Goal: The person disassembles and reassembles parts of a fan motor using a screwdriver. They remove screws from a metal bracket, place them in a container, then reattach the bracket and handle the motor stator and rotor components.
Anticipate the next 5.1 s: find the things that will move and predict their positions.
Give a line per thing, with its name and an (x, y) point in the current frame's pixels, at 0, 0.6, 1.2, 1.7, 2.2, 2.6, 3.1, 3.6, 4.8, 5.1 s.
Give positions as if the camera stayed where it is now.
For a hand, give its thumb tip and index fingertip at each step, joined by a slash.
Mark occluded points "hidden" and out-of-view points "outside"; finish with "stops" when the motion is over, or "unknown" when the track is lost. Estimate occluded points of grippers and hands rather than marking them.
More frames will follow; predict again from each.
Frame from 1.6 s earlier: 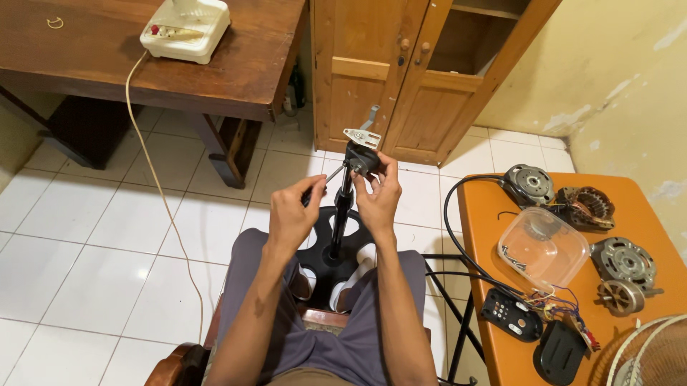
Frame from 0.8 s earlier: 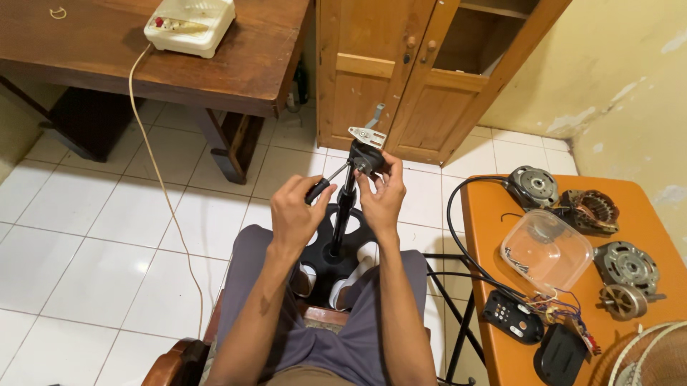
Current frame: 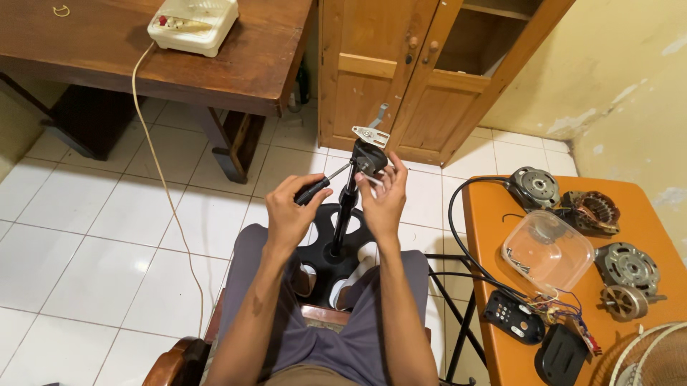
left hand: (329, 189)/(320, 175) (325, 188)/(320, 175) (314, 195)/(309, 179) (311, 193)/(307, 178) (310, 195)/(307, 181) (312, 199)/(310, 193) (311, 199)/(308, 193) (311, 197)/(308, 187) (328, 182)/(328, 174) (330, 180)/(329, 175)
right hand: (361, 175)/(386, 156) (337, 178)/(328, 178) (328, 178)/(325, 184) (326, 178)/(323, 182) (326, 179)/(323, 182) (326, 181)/(322, 185) (323, 181)/(319, 189) (322, 182)/(315, 189) (368, 165)/(377, 147) (368, 167)/(377, 150)

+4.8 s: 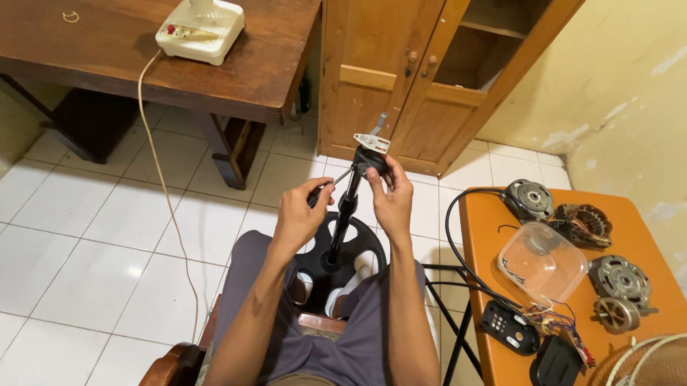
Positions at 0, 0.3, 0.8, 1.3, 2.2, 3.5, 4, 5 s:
left hand: (330, 186)/(330, 179) (333, 184)/(331, 179) (340, 191)/(333, 182) (338, 185)/(337, 176) (321, 194)/(322, 214) (322, 180)/(332, 181) (336, 185)/(327, 172) (335, 189)/(333, 176)
right hand: (369, 170)/(378, 154) (369, 172)/(378, 157) (367, 173)/(377, 156) (367, 172)/(377, 156) (342, 181)/(336, 182) (361, 169)/(373, 153) stops

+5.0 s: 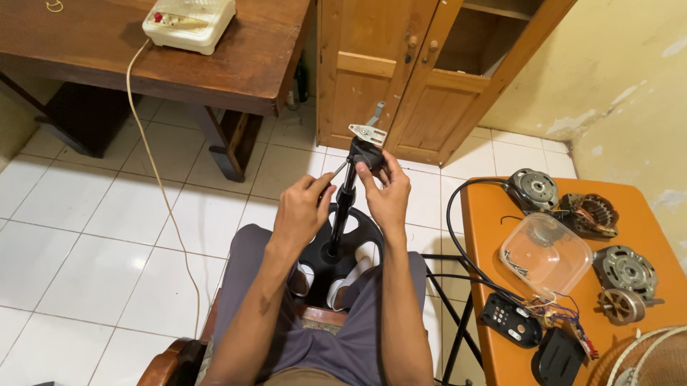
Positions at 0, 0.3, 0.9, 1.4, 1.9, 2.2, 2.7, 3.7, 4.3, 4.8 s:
black-handled screwdriver: (327, 182) (325, 182) (325, 183) (326, 183) (319, 180) (324, 187) (318, 183) (319, 191) (447, 241) (550, 337)
left hand: (333, 186)/(331, 172) (329, 181)/(328, 174) (329, 183)/(328, 189) (325, 189)/(333, 175) (323, 186)/(314, 167) (324, 181)/(325, 197) (321, 180)/(316, 177) (323, 196)/(317, 183) (458, 251)/(454, 236) (525, 317)/(524, 304)
right hand: (358, 166)/(370, 147) (357, 167)/(370, 148) (356, 167)/(368, 149) (357, 167)/(369, 149) (357, 167)/(369, 149) (357, 168)/(369, 150) (358, 167)/(370, 150) (358, 171)/(382, 150) (443, 264)/(454, 237) (543, 342)/(558, 328)

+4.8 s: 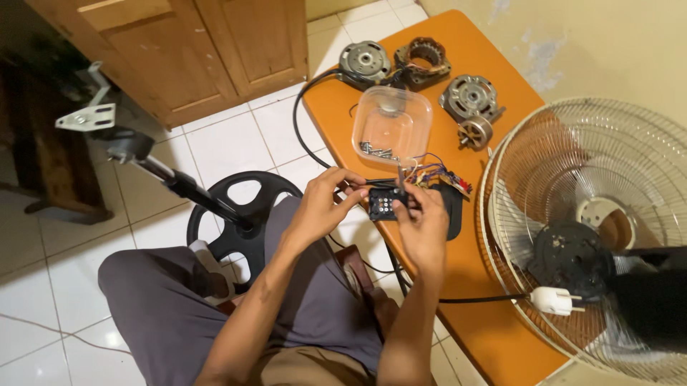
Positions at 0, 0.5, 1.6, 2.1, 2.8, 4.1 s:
black-handled screwdriver: (403, 193) (432, 226) hidden (422, 213) stops
black fan stand neck with metal bracket: (110, 132) (110, 132) (110, 132) (110, 132) (116, 119) (147, 136)
left hand: (364, 192)/(361, 181) (397, 210)/(399, 196) (375, 206)/(377, 192) (296, 199)/(292, 182) (88, 137)/(79, 117) (149, 152)/(146, 117)
right hand: (395, 202)/(400, 183) (430, 236)/(439, 223) (413, 213)/(427, 210) (316, 194)/(329, 184) (102, 136)/(106, 101) (137, 115)/(140, 105)

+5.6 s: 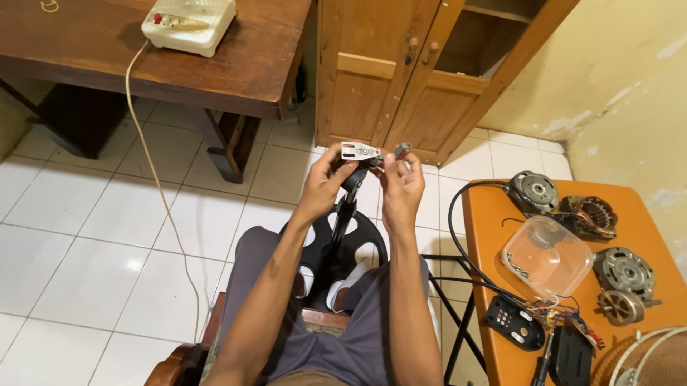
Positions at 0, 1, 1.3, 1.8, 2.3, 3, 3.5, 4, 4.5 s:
round silver motor end cover: (534, 192) (534, 192) (534, 192) (534, 192) (534, 192) (534, 192) (534, 192) (551, 191) (556, 195)
motor stator with copper windings: (589, 217) (589, 217) (589, 217) (589, 217) (589, 217) (589, 217) (589, 217) (602, 213) (606, 214)
left hand: (354, 164)/(360, 150) (350, 189)/(343, 167) (354, 197)/(343, 178) (363, 201)/(348, 175) (372, 190)/(359, 155) (509, 260)/(512, 250) (560, 246)/(563, 236) (555, 198)/(562, 177) (562, 215)/(573, 177)
right hand: (389, 158)/(395, 150) (339, 160)/(368, 141) (343, 162)/(362, 144) (348, 174)/(378, 139) (373, 183)/(388, 155) (512, 260)/(519, 238) (624, 293)/(631, 280) (604, 233)/(632, 224) (580, 232)/(601, 215)

